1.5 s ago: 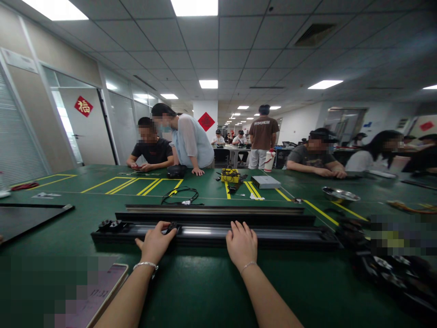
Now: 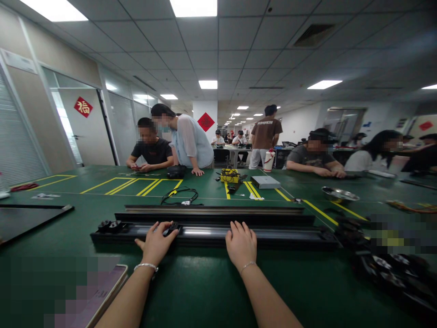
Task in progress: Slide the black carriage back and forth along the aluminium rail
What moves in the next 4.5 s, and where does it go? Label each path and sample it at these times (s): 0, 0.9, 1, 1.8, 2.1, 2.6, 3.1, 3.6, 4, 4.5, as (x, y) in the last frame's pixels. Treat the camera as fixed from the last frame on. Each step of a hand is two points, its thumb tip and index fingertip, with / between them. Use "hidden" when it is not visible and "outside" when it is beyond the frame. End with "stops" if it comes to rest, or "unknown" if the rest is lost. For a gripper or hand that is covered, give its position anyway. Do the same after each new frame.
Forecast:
small black rail carriage: (172, 229) (174, 229) (175, 228) (177, 229) (177, 229) (179, 229) (179, 229) (179, 229) (182, 229) (184, 228)

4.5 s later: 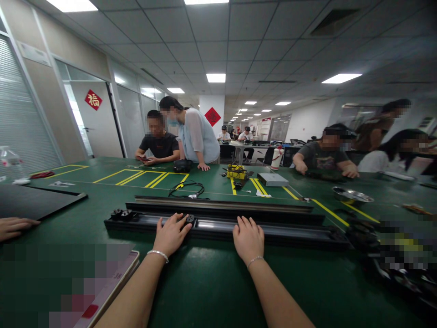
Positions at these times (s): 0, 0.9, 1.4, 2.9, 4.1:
left hand: (188, 225)/(188, 218) (194, 230)/(190, 217) (195, 232)/(191, 217) (196, 232)/(193, 217) (199, 233)/(195, 217)

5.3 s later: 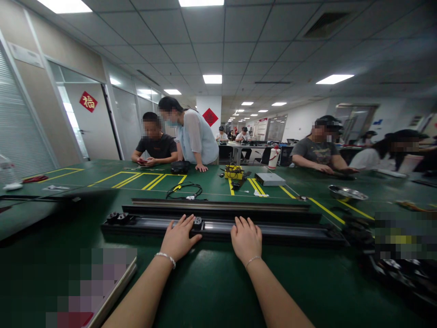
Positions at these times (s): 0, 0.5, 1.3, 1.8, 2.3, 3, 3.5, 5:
small black rail carriage: (198, 223) (199, 223) (201, 223) (203, 223) (204, 224) (205, 223) (207, 223) (209, 224)
left hand: (199, 236)/(197, 219) (199, 235)/(197, 219) (201, 236)/(198, 219) (203, 237)/(199, 219) (205, 237)/(200, 219) (206, 237)/(203, 219) (207, 237)/(205, 219) (206, 237)/(206, 223)

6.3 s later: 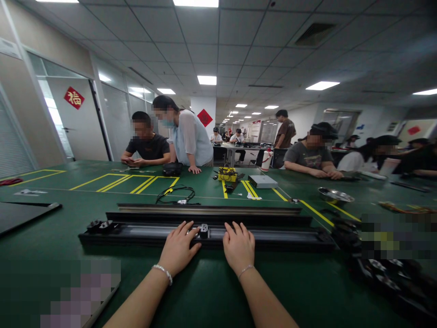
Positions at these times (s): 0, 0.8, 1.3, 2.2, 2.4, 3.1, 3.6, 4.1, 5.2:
small black rail carriage: (203, 231) (203, 230) (204, 230) (206, 230) (207, 230) (210, 231) (211, 231) stops

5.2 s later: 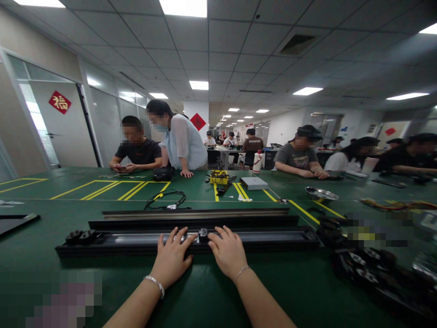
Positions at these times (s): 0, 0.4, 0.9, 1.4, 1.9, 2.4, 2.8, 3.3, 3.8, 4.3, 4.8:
small black rail carriage: (203, 235) (204, 235) (207, 235) (208, 235) (210, 235) (212, 234) (214, 234) (215, 234) (217, 233) (218, 233) (222, 233)
right hand: (212, 241)/(208, 237) (211, 242)/(208, 238) (209, 241)/(210, 228) (205, 238)/(209, 229) (209, 236)/(211, 229) (212, 236)/(213, 229) (214, 237)/(214, 229) (216, 237)/(217, 230) (218, 236)/(218, 231) (219, 236)/(219, 231) (224, 236)/(223, 234)

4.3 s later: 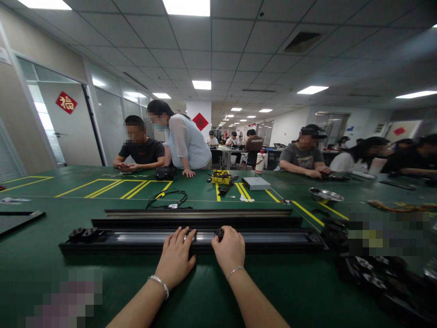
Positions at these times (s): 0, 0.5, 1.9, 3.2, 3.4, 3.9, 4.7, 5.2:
small black rail carriage: (219, 233) (224, 233) (231, 233) (233, 233) (234, 233) (234, 233) (238, 233) (243, 233)
right hand: (220, 237)/(220, 231) (225, 237)/(225, 235) (232, 237)/(231, 233) (233, 237)/(235, 229) (234, 236)/(235, 230) (234, 237)/(236, 230) (238, 237)/(240, 230) (243, 236)/(244, 231)

